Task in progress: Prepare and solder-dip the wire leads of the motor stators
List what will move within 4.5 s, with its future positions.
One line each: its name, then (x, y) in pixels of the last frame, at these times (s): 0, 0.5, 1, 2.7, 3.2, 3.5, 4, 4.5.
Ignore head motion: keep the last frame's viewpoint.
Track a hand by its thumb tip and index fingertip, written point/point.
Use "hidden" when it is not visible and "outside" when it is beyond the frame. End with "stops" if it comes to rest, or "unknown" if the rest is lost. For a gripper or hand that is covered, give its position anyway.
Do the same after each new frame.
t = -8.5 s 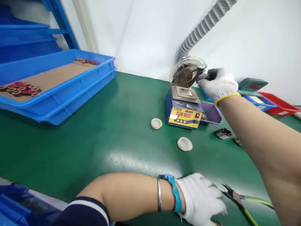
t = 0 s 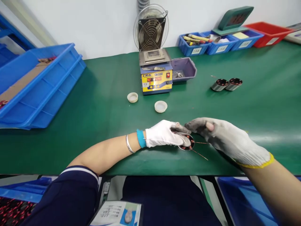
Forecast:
metal motor stator with copper windings: (186, 142) (183, 126) (189, 129) (192, 134) (197, 143) (191, 139) (180, 128) (175, 123)
left hand: (190, 145)/(191, 134) (186, 124)/(185, 120) (180, 110)/(191, 123) unknown
right hand: (202, 124)/(188, 127) (193, 140)/(196, 109) (187, 136)/(194, 108) (202, 135)/(188, 120) (212, 129)/(195, 115) (206, 129)/(189, 109) (286, 95)/(274, 100) (176, 138)/(187, 120)

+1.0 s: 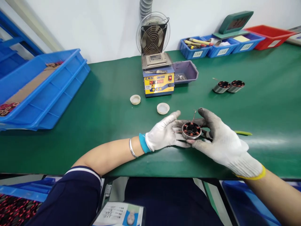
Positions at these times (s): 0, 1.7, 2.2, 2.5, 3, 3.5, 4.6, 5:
metal motor stator with copper windings: (191, 131) (195, 134) (200, 143) (194, 140) (183, 129) (177, 125) (188, 137) (201, 127)
right hand: (189, 137)/(196, 109) (204, 136)/(191, 121) (214, 129)/(197, 116) (209, 129)/(192, 110) (286, 97)/(274, 101) (179, 139)/(190, 122) (181, 139)/(180, 122) (191, 132)/(201, 118)

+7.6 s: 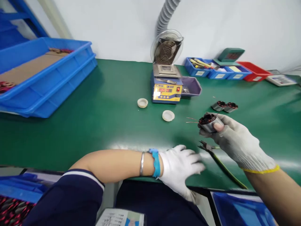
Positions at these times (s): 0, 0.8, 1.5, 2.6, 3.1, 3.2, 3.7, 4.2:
metal motor stator with copper windings: (210, 123) (186, 110) (188, 58) hidden hidden hidden hidden outside
left hand: (199, 202)/(201, 168) (195, 184)/(201, 163) (197, 175)/(199, 157) unknown
right hand: (210, 122)/(204, 118) (181, 114)/(185, 103) (182, 65)/(189, 53) unknown

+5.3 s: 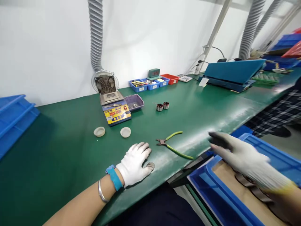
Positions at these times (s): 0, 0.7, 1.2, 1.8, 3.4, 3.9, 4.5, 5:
metal motor stator with copper windings: (159, 107) (160, 111) (143, 157) (140, 157) (145, 163) (136, 161) (151, 161) (143, 168)
right hand: (201, 138)/(202, 128) (157, 113)/(160, 109) (140, 172)/(135, 146) (149, 138)/(149, 141) (143, 149)/(144, 148) (135, 155)/(134, 147) (143, 147)/(145, 145) (144, 152)/(146, 151)

